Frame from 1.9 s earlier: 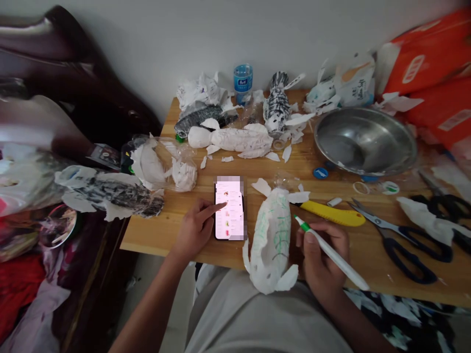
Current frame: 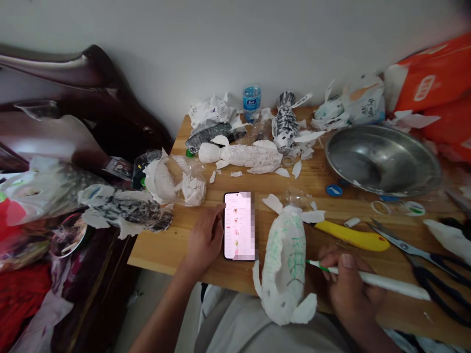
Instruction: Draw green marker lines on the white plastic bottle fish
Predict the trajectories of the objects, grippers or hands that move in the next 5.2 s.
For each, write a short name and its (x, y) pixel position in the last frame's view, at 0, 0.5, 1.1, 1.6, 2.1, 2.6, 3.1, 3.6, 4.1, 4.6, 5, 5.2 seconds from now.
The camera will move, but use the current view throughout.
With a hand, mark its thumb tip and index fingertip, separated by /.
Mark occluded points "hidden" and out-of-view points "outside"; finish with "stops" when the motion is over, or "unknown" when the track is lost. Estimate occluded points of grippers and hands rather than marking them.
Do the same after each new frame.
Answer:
white marker with green tip: (366, 278) (364, 275) (364, 275) (364, 274) (360, 270) (366, 261) (348, 271) (347, 278) (361, 283) (355, 272) (366, 309) (365, 293)
left hand: (219, 221)/(226, 206) (222, 220)/(229, 206) (224, 229)/(233, 208) (225, 223)/(224, 202) (223, 244)/(237, 230) (222, 226)/(229, 205) (221, 225)/(228, 204) (217, 223)/(226, 205) (235, 242)/(237, 224) (235, 271)/(244, 242) (280, 319)/(272, 270) (285, 310)/(276, 272)
right hand: (342, 254)/(323, 267) (338, 254)/(321, 267) (340, 253)/(321, 263) (337, 250)/(321, 264) (337, 248)/(319, 261) (353, 243)/(341, 234) (321, 253)/(310, 243) (314, 256)/(304, 252) (325, 255)/(312, 251) (319, 257)/(307, 253) (316, 272)/(305, 271) (321, 269)/(311, 264)

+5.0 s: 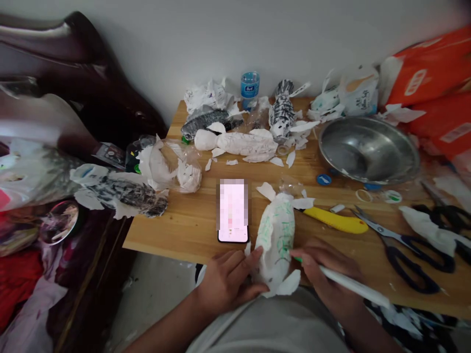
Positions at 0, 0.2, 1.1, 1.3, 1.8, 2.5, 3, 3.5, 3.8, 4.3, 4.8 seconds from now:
white marker with green tip: (342, 279) (343, 266) (362, 277) (367, 280) (351, 259) (344, 237) (355, 239) (359, 234) (367, 248) (358, 244) (336, 245)
white bottle fish with green lines: (276, 241) (278, 241) (288, 247) stops
left hand: (268, 291)/(262, 250) (272, 284)/(265, 251) (254, 252)/(248, 232) (250, 258)/(240, 231) (246, 264)/(240, 239) (242, 264)/(239, 240) (238, 256)/(234, 233) (225, 234)/(226, 218) (221, 216)/(223, 204) (223, 217)/(230, 207) (218, 215)/(230, 201)

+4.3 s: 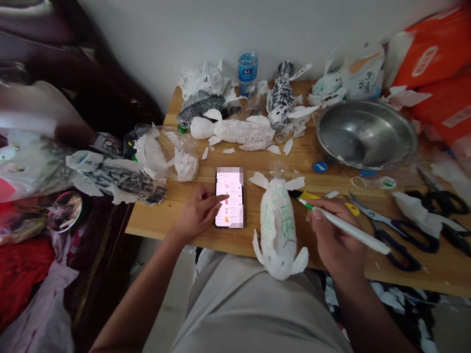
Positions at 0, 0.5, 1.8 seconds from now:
white marker with green tip: (344, 226) (324, 228) hidden
left hand: (219, 203)/(226, 195) (214, 201)/(226, 189) (214, 193)/(223, 187)
right hand: (314, 212)/(307, 204) (305, 219)/(294, 215) unknown

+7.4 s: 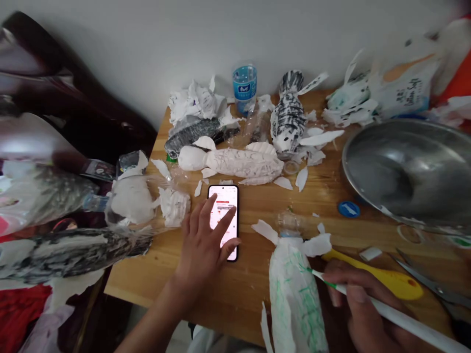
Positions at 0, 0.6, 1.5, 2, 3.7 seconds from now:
white marker with green tip: hidden (388, 308) (389, 307) (385, 325) hidden
left hand: (237, 236)/(234, 209) (222, 244)/(223, 221) (211, 261)/(212, 234) (216, 254)/(216, 227) (206, 261)/(211, 244)

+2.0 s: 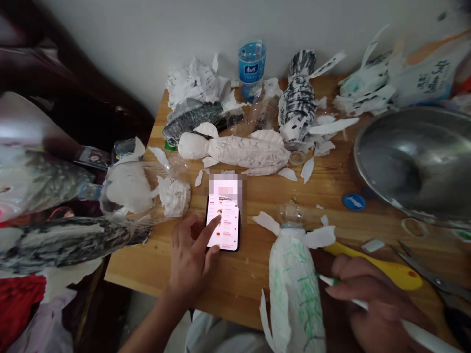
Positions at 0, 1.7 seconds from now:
left hand: (217, 244)/(218, 218) (208, 251)/(212, 235)

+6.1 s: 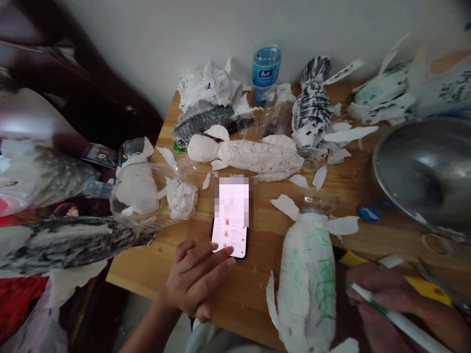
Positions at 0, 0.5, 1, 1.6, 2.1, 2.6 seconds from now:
white marker with green tip: (397, 320) (401, 313) (404, 306) (411, 329) (417, 328) (470, 339)
white bottle fish with green lines: (308, 283) (308, 283) (308, 283) (306, 302) (306, 285) (308, 288)
left hand: (214, 311)/(234, 259) (224, 260)/(227, 226) (223, 248)/(216, 217) outside/(289, 345) outside (212, 262)/(226, 235)

